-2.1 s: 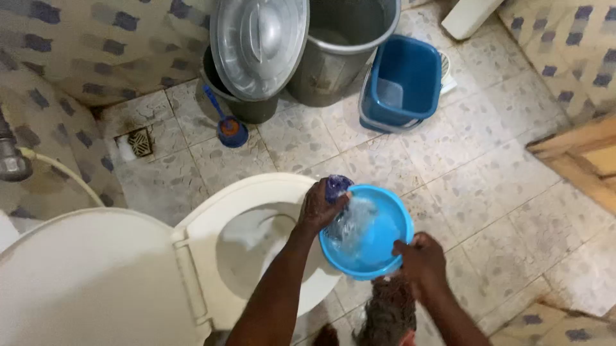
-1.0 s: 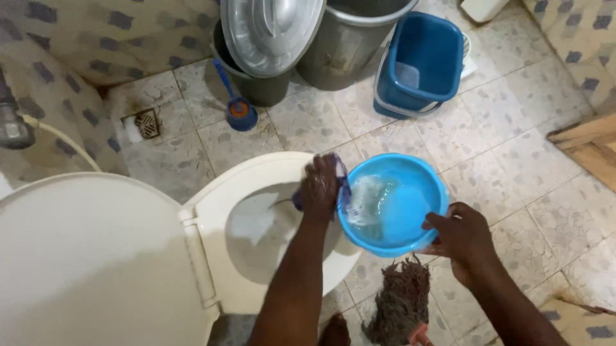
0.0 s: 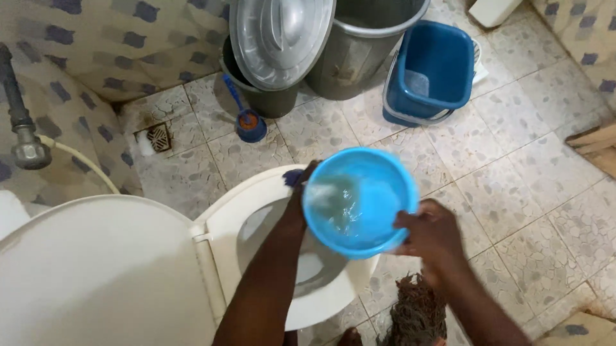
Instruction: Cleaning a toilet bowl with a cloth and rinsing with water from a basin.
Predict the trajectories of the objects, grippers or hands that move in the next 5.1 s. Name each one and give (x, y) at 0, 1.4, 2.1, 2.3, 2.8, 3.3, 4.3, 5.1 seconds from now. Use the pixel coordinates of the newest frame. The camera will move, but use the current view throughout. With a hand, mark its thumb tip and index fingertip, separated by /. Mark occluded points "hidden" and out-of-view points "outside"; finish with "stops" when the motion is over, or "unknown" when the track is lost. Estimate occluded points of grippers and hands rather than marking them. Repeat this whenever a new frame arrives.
light blue plastic basin: (360, 203) (423, 238) (414, 277) (389, 300) (344, 300) (315, 307) (314, 312) (342, 310)
dark blue mesh cloth: (295, 179) hidden (334, 270) (299, 294) (269, 310) (239, 299) (244, 305) (268, 310)
left hand: (297, 164)/(280, 147) (383, 218)/(374, 185) (372, 285)/(360, 261) (322, 294)/(319, 279) (292, 312)/(285, 288) (267, 294)/(257, 271) (279, 290)/(270, 266) (286, 321)/(281, 308)
right hand: (396, 217)/(403, 218) (457, 253)/(475, 256) (459, 291)/(472, 286) (428, 315)/(433, 301) (379, 306)/(394, 301) (349, 314)/(359, 303) (349, 320)/(362, 313) (380, 320)/(393, 314)

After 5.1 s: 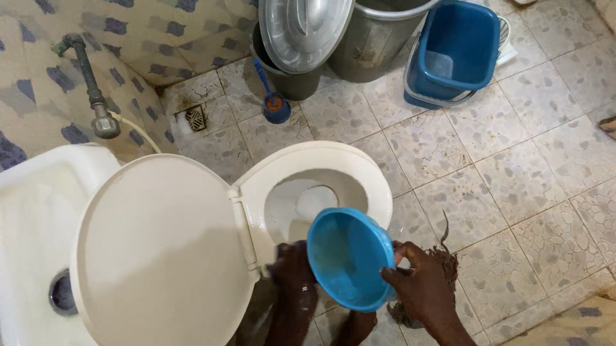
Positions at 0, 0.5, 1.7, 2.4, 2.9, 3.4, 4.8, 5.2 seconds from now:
light blue plastic basin: (350, 259) (416, 247) (408, 199) (380, 204) (381, 218) (356, 201) (319, 184) (308, 165)
dark blue mesh cloth: (286, 261) (344, 245) (350, 171) (280, 160) (381, 211) (347, 199) (354, 221) (359, 173)
left hand: (302, 272)/(298, 261) (341, 228)/(340, 229) (362, 176)/(364, 154) (282, 147)/(273, 138) (377, 177)/(359, 175) (326, 204)/(318, 196) (297, 186)/(284, 196) (287, 169)/(274, 185)
right hand: (384, 270)/(396, 265) (455, 265)/(463, 268) (438, 212)/(449, 218) (411, 218)/(419, 219) (412, 232)/(420, 235) (372, 209)/(385, 189) (350, 220)/(358, 209) (360, 183)/(364, 154)

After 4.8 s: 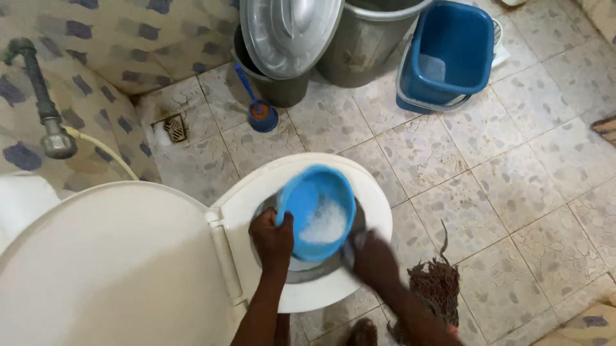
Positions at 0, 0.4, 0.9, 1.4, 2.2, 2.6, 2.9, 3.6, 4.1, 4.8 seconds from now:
light blue plastic basin: (316, 212) (304, 193) (251, 195) (304, 214) (318, 283) (316, 286) (278, 291) (228, 244) (237, 239) (227, 206)
dark blue mesh cloth: (354, 250) (359, 198) (348, 191) (337, 183) (356, 283) (353, 273) hidden hidden hidden hidden
left hand: (292, 215)/(277, 228) (280, 197)/(266, 217) (234, 210)/(231, 231) (295, 222)/(285, 250) (320, 290)/(305, 315) (341, 305)/(321, 324) (275, 301)/(261, 325) (219, 291)/(219, 309) (225, 278)/(222, 301) (233, 251)/(230, 265)
right hand: (350, 249)/(358, 236) (361, 209)/(365, 178) (287, 209)/(280, 189) (342, 201)/(334, 172) (352, 294)/(345, 271) (352, 289)/(363, 241) (299, 311)/(309, 282) (257, 292)/(256, 274) (274, 257)/(273, 238) (299, 195)/(295, 175)

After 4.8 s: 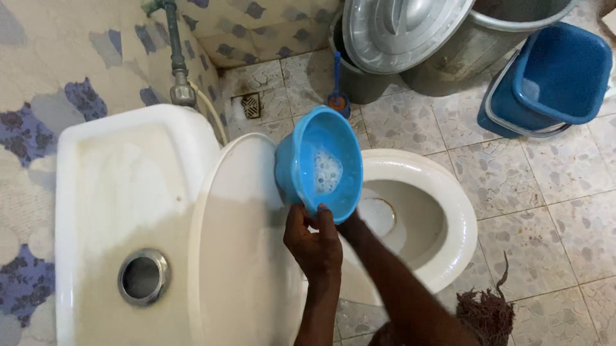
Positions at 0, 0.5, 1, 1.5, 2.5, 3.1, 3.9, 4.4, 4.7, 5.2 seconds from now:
light blue plastic basin: (321, 165) (321, 178) (404, 196) (445, 213) (386, 201) (324, 219) (358, 264) (449, 240) (513, 197) (556, 140)
dark blue mesh cloth: hidden (450, 182) (457, 281) (450, 292) (316, 225) (298, 185) (329, 277) (401, 244) (460, 183) (554, 119)
left hand: (321, 207)/(314, 220) (327, 217)/(320, 232) (400, 230)/(402, 229) (444, 252)/(433, 260) (324, 238)/(311, 211) (309, 184)/(304, 164) (353, 308)/(349, 288) (409, 235)/(396, 234) (464, 169)/(444, 179) (556, 98)/(544, 114)
right hand: (362, 176)/(363, 155) (439, 196)/(453, 176) (466, 247)/(447, 257) (470, 257)/(455, 255) (428, 217)/(427, 216) (355, 250)/(353, 231) (407, 291)/(401, 276) (516, 256)/(517, 269) outside outside

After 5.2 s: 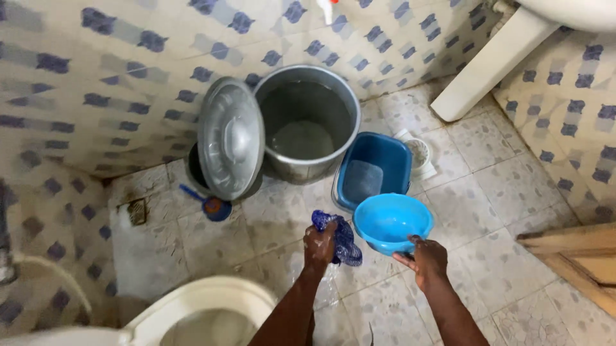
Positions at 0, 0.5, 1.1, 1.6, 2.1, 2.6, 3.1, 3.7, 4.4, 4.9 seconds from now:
light blue plastic basin: (393, 223) (360, 174) (360, 174) (367, 170) (367, 188) (369, 183) (371, 176) (371, 162) (372, 165) (395, 142)
dark blue mesh cloth: (337, 237) (363, 223) (360, 188) (356, 188) (356, 189) (352, 197) (352, 196) (352, 197) (352, 199) (354, 181)
left hand: (334, 223)/(333, 232) (360, 200)/(361, 207) (357, 175)/(353, 181) (354, 175)/(351, 176) (353, 177)/(350, 180) (348, 183)/(345, 190) (346, 182)/(345, 188) (347, 184)/(347, 191) (345, 184)/(344, 191) (366, 169)/(334, 178)
right hand: (411, 236)/(412, 238) (379, 217)/(371, 223) (363, 193)/(354, 195) (375, 175)/(377, 179) (380, 183)/(375, 181) (380, 185)/(380, 177) (386, 175)/(391, 177) (380, 175)/(385, 172) (383, 164)/(388, 171) (404, 149)/(412, 148)

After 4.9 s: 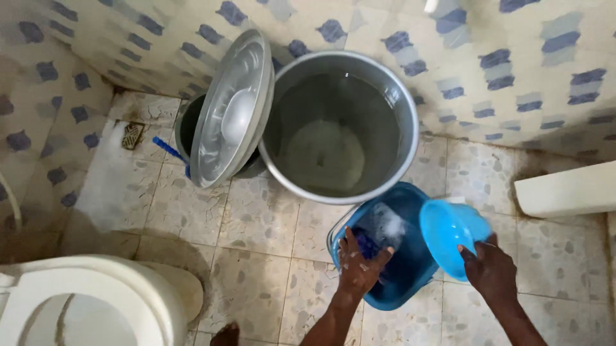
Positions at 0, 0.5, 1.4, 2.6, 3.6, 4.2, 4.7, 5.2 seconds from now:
light blue plastic basin: (454, 237) (387, 104) (326, 139) hidden hidden hidden hidden hidden
dark blue mesh cloth: (367, 250) (361, 261) stops
left hand: (390, 251)/(343, 231) (330, 237)/(326, 240) (243, 157)/(252, 155) outside outside outside outside outside
right hand: (462, 248)/(475, 253) (397, 141)/(411, 149) (388, 168)/(389, 162) unknown

